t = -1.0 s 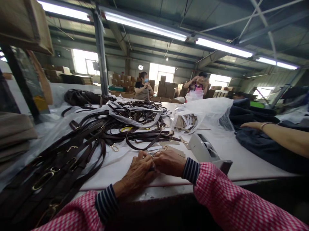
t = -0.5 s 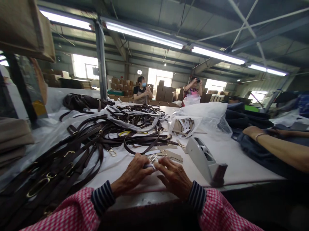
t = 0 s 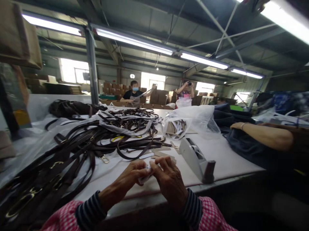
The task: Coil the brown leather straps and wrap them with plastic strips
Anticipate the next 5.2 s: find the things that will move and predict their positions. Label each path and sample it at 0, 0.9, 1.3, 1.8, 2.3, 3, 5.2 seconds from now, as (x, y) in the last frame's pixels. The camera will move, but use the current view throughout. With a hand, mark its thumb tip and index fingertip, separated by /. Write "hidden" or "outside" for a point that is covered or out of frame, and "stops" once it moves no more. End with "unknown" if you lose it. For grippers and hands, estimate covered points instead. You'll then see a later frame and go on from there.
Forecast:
brown leather strap in plastic sleeve: (146, 171) (153, 162) (151, 161) (153, 162) (153, 162) (151, 160) hidden
left hand: (152, 169)/(148, 174) (154, 168)/(152, 169) (152, 166)/(150, 167) (154, 165)/(150, 168) (154, 168)/(152, 170) (151, 164)/(147, 168) (124, 129)/(124, 125)
right hand: (153, 171)/(147, 162) (207, 156)/(208, 159) (214, 166)/(215, 169) (210, 179)/(216, 186) (159, 163)/(162, 174) (154, 157)/(159, 171) unknown

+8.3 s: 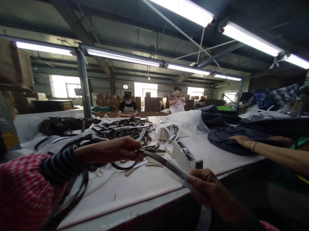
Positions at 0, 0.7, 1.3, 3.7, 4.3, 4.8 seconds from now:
brown leather strap in plastic sleeve: (176, 172) (177, 156) (186, 160) (160, 195) (160, 161) (165, 188)
right hand: (186, 174)/(192, 191) (196, 157)/(194, 158) (202, 148)/(195, 145) (176, 190)/(173, 172) (159, 198)/(148, 197) (171, 178)/(170, 167)

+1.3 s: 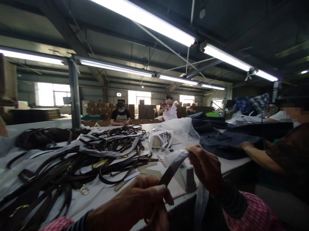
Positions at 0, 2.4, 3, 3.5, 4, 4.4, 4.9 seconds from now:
brown leather strap in plastic sleeve: (173, 168) (150, 209) (150, 171) (155, 201) (148, 168) (145, 206) (139, 209)
left hand: (166, 183)/(171, 200) (150, 219)/(144, 221) (153, 159)/(156, 162) (154, 194)/(149, 224) (153, 162)/(154, 165) (150, 226)/(142, 221) (140, 209)/(134, 222)
right hand: (188, 155)/(182, 153) (165, 201)/(164, 182) (149, 212)/(138, 213) (161, 188)/(160, 177) (150, 216)/(139, 227) (159, 202)/(158, 202) (153, 206)/(147, 191)

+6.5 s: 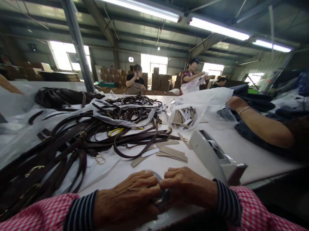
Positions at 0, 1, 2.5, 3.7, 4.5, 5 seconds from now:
brown leather strap in plastic sleeve: (160, 191) (143, 181) (135, 165) (145, 167) (149, 183) (152, 172)
left hand: (162, 217)/(162, 202) (143, 204)/(154, 179) (142, 165)/(134, 177) (142, 163)/(144, 172) (153, 209)/(157, 188) (154, 175)/(145, 183)
right hand: (163, 202)/(168, 196) (146, 192)/(142, 183) (171, 154)/(173, 155) (177, 172)/(174, 170) (158, 185)/(155, 187) (182, 187)/(173, 191)

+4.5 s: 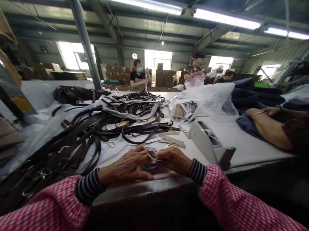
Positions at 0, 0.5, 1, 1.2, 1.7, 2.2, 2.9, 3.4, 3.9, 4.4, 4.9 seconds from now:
brown leather strap in plastic sleeve: (151, 160) (153, 150) (153, 153) (154, 154) (155, 155) (155, 155) (151, 158) (152, 156) stops
left hand: (154, 176)/(158, 164) (155, 153)/(148, 159) (154, 149)/(154, 156) (156, 150)/(155, 159) (156, 154)/(152, 159) (157, 163)/(156, 166) (152, 163)/(153, 154) (158, 165)/(159, 162) (157, 165)/(157, 161) (159, 167)/(159, 163) (156, 166)/(152, 165)
right hand: (158, 163)/(156, 164) (176, 160)/(170, 165) (160, 158)/(163, 161) (157, 156)/(158, 157) (165, 179)/(158, 171) (161, 164)/(158, 167) (158, 162)/(156, 162) (157, 159)/(154, 162) (156, 160)/(155, 163) (156, 159)/(157, 163) (158, 165)/(156, 167)

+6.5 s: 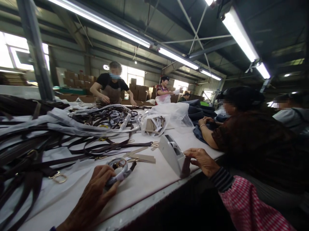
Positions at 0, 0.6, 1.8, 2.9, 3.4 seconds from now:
brown leather strap in plastic sleeve: (120, 172) (112, 167) (110, 170) outside hidden
left hand: (120, 181)/(117, 182) (114, 175)/(111, 177) (111, 174)/(109, 180) outside unknown
right hand: (184, 152)/(185, 154) (189, 167)/(193, 172) (112, 168)/(119, 179) unknown

